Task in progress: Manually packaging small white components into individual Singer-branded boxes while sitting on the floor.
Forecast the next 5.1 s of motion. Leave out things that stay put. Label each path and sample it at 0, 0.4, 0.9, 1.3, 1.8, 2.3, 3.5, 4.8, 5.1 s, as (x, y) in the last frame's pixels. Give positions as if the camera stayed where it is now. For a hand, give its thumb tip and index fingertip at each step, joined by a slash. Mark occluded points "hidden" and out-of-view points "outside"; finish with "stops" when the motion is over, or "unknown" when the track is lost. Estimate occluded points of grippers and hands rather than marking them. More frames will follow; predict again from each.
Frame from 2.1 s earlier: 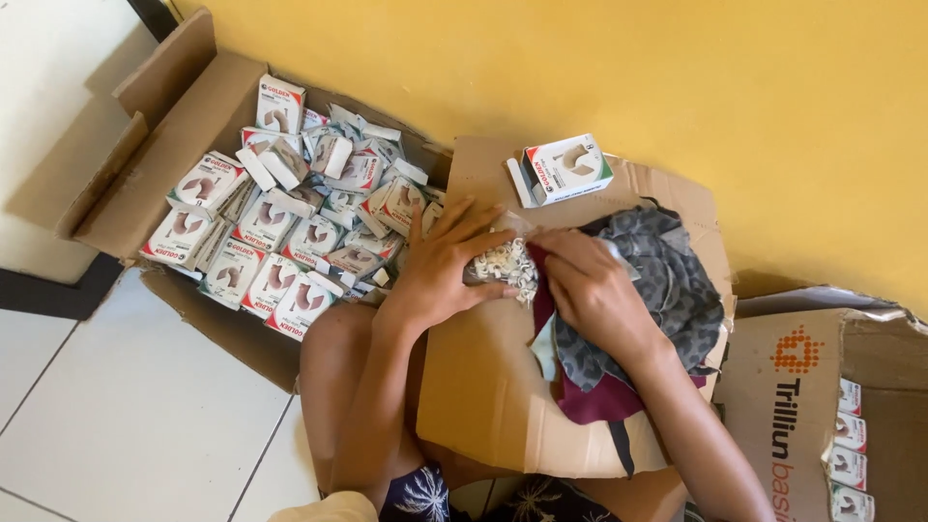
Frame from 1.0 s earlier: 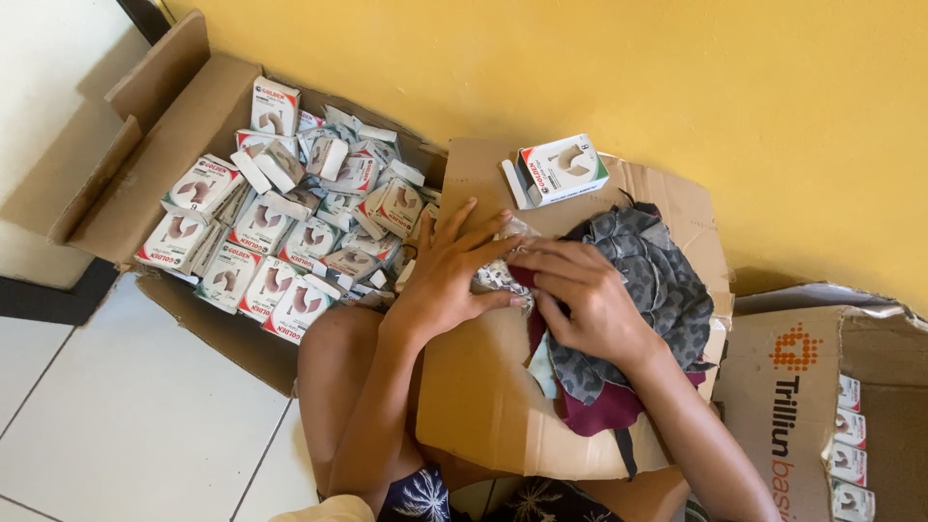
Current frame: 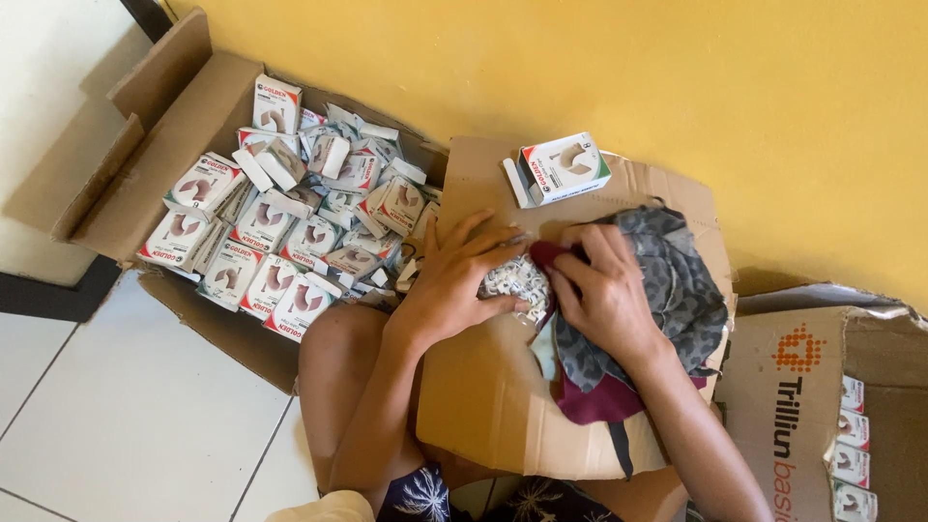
clear plastic bag of small white clips: (515, 280) (513, 282) (515, 287) (516, 293) (506, 279) (502, 284) (504, 275) (501, 272) (495, 275)
left hand: (522, 305)/(527, 249) (524, 309)/(529, 252) (533, 282)/(533, 227) (529, 268)/(527, 265) (517, 305)/(516, 247) (514, 309)/(517, 243) (506, 280)/(515, 241) (507, 309)/(519, 250) (508, 308)/(515, 253)
right hand: (552, 264)/(557, 273) (551, 267)/(560, 261) (538, 271)/(533, 262) (522, 279)/(524, 241) (530, 263)/(524, 261) (518, 273)/(508, 268) (541, 276)/(531, 273) (527, 303)/(519, 299) (505, 276)/(496, 268)

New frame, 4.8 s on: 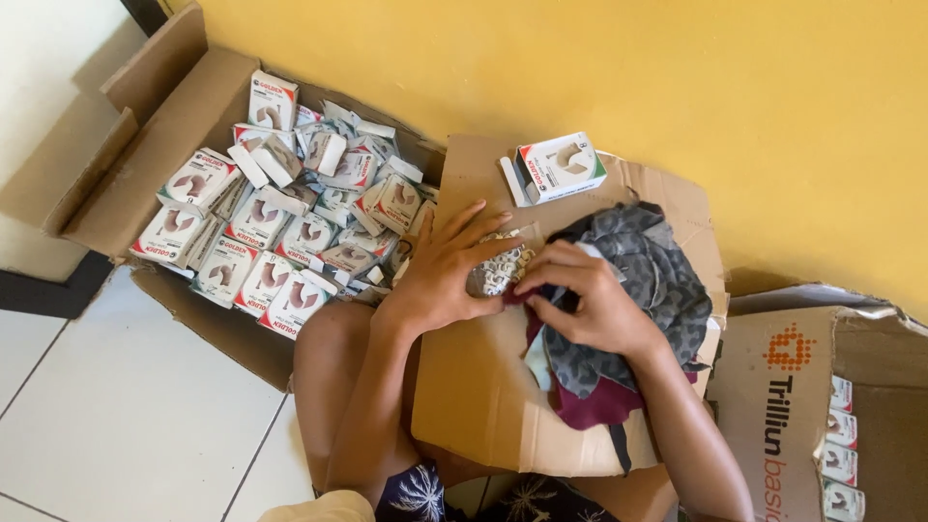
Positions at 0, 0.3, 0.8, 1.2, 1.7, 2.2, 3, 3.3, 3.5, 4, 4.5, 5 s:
left hand: (506, 305)/(518, 246) (506, 305)/(513, 249) (510, 307)/(519, 243) (515, 309)/(522, 243) (516, 306)/(521, 244) (514, 309)/(520, 253) (516, 305)/(524, 244) (510, 301)/(523, 242) (509, 308)/(523, 245) (511, 309)/(526, 241) (515, 311)/(523, 241) (515, 308)/(503, 198)
right hand: (526, 298)/(518, 295) (504, 272)/(495, 264) (518, 272)/(512, 266) (540, 263)/(534, 256) (545, 264)/(528, 271) (549, 241)/(538, 239) (527, 284)/(522, 285) (508, 280)/(506, 283) (516, 278)/(506, 278) (525, 282)/(529, 291) (526, 275)/(514, 268) (503, 252)/(495, 251)

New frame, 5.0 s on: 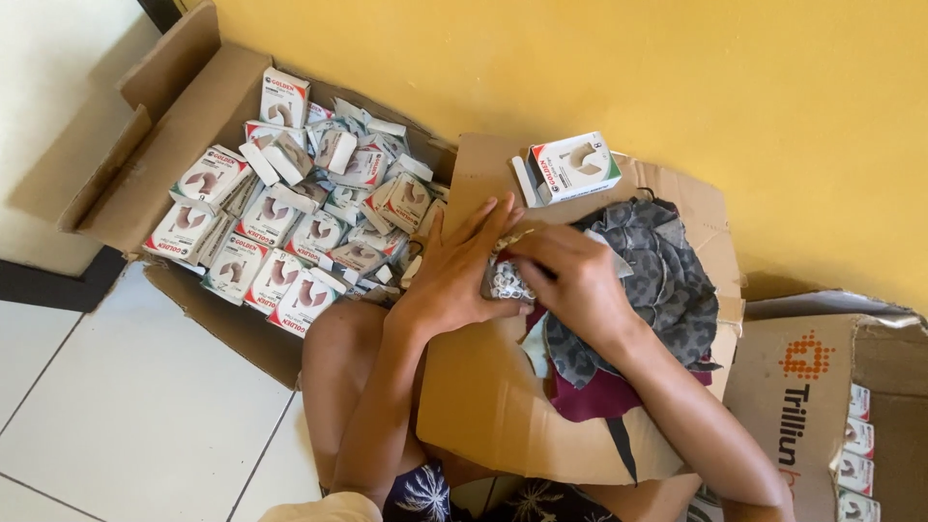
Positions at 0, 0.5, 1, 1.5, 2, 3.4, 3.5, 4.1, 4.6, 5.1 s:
bundle of grey leopard-print and maroon cloths: (624, 307) (626, 308) (630, 305) (638, 301) (637, 304) (646, 304) (644, 305) (638, 308) (626, 304) (624, 303)
left hand: (525, 311)/(513, 198) (520, 309)/(515, 204) (521, 309)/(518, 206) (524, 309)/(519, 210) (527, 313)/(519, 210) (534, 299)/(522, 227) (531, 302)/(522, 225) (531, 303)/(523, 229) (524, 303)/(508, 196) (517, 302)/(504, 189)
right hand: (512, 254)/(504, 253) (525, 258)/(521, 246) (549, 249)/(539, 251) (563, 244)/(552, 241) (551, 248)/(540, 238) (548, 244)/(546, 235) (534, 248)/(529, 241) (527, 264)/(521, 268) (511, 266)/(505, 273) (518, 280)/(501, 286)

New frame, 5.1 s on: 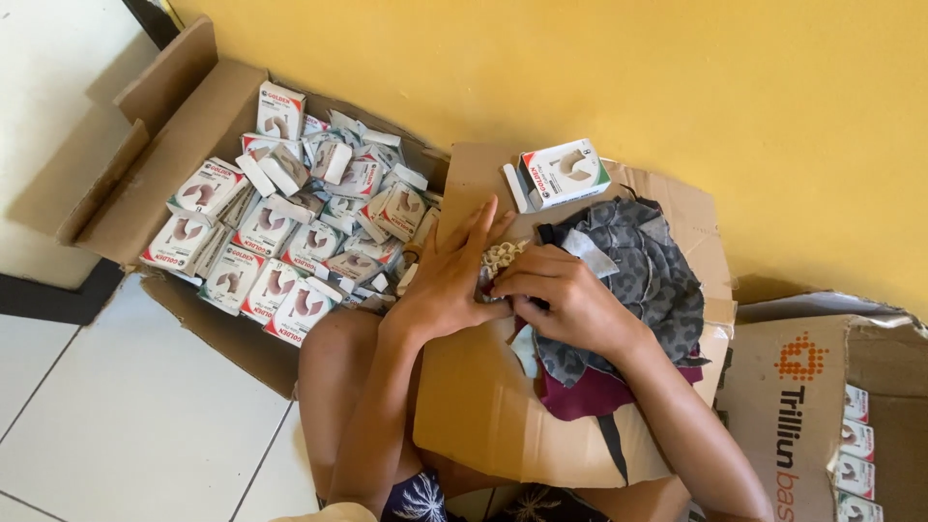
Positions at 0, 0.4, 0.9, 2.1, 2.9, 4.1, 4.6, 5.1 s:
bundle of grey leopard-print and maroon cloths: (612, 306) (611, 303) (612, 305) (614, 307) (631, 298) stops
left hand: (510, 307)/(495, 196) (511, 307)/(499, 198) (509, 304)/(513, 237) (509, 315)/(514, 242) (487, 285)/(478, 262) (494, 291)/(499, 245) (524, 299)/(509, 246) (524, 301)/(512, 247)
right hand: (509, 284)/(492, 290) (512, 287)/(494, 286) (517, 289)/(512, 283) (523, 281)/(512, 295) (554, 246)/(547, 230) (555, 233)/(547, 230) (532, 258)/(522, 261) (539, 237)/(528, 230)

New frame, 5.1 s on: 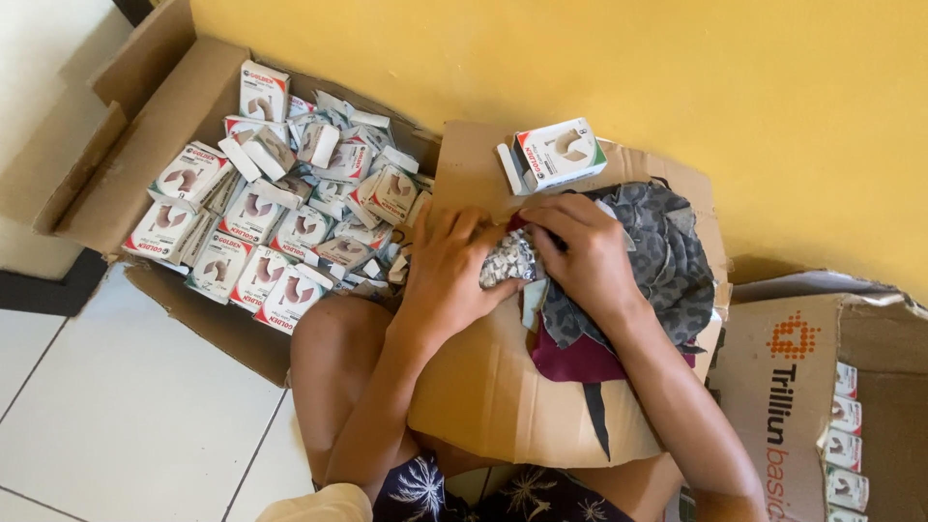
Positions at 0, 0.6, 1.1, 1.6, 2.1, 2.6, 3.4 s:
clear plastic bag of small white clips: (508, 257) (514, 231) (495, 185) (520, 205) (558, 233) (575, 217) (577, 220)
bundle of grey leopard-print and maroon cloths: (621, 280) (630, 262) (599, 234) (622, 258) (650, 304) (652, 293) (645, 301)
left hand: (517, 286)/(504, 232) (530, 258)/(519, 200) (512, 205)/(497, 164) (537, 233)/(518, 185) (594, 241)/(564, 234) (602, 215)/(571, 231) (623, 211)/(613, 210)
right hand: (531, 221)/(519, 214) (544, 213)/(532, 200) (538, 202)/(543, 168) (560, 213)/(561, 193) (590, 255)/(591, 227) (627, 258)/(631, 239) (636, 230)/(651, 232)

